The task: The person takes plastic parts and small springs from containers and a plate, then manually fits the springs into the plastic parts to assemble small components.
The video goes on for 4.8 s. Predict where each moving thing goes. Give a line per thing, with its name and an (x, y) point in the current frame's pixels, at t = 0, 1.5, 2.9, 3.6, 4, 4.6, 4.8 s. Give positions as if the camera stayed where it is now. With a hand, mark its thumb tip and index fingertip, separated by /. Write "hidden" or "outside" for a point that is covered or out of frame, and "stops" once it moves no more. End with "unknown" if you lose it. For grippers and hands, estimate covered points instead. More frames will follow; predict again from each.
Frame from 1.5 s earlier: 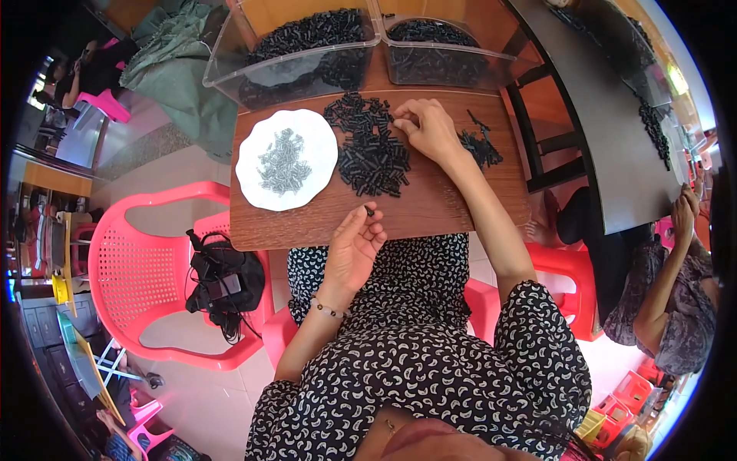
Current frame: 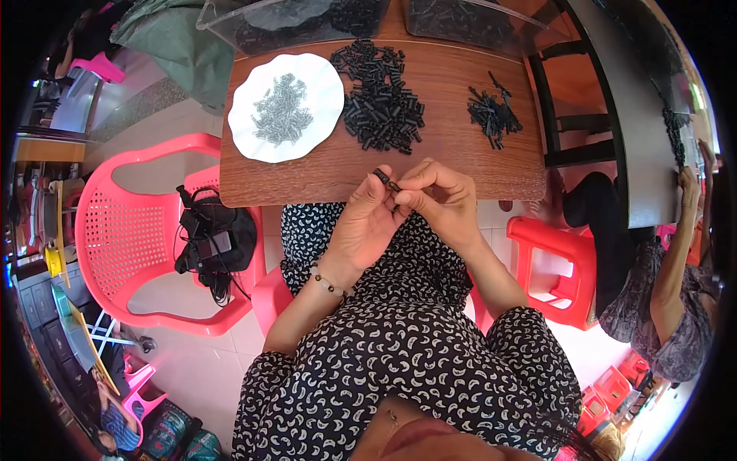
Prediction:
small black plastic tube part: (381, 176) (389, 192) (394, 210) (394, 215) (398, 216) (397, 211) (393, 203)
small black plastic insert: (394, 187) (395, 201) (399, 215) (399, 221) (401, 223) (400, 217) (397, 211)
left hand: (368, 179)/(385, 171) (376, 194)/(389, 190) (389, 203)/(399, 200) (381, 214)/(398, 212) (383, 218)/(402, 213) (384, 213)/(403, 208) (382, 208)/(401, 201)
right hand: (401, 198)/(402, 189) (398, 206)/(402, 203) (396, 222)/(407, 213) (394, 231)/(385, 197) (396, 239)/(388, 201) (391, 227)/(387, 198) (395, 230)/(400, 180)

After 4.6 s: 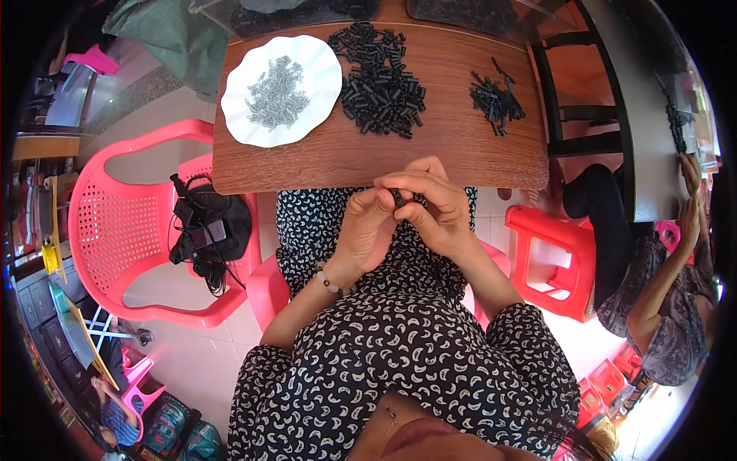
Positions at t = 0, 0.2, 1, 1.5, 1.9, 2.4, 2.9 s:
small black plastic tube part: (397, 198) (393, 190) (410, 148) hidden hidden hidden hidden
small black plastic insert: (401, 204) (397, 198) (415, 153) hidden hidden hidden hidden
left hand: (383, 200)/(403, 195) (381, 195)/(402, 188) (376, 164)/(395, 159) (342, 137)/(355, 145) (340, 141)/(356, 148) (341, 143)/(359, 149) (352, 141)/(367, 130)
right hand: (391, 215)/(387, 184) (395, 218)/(401, 166) (417, 158)/(430, 149) outside (435, 60)/(435, 53) (433, 99)/(433, 88) (429, 107)/(434, 99)

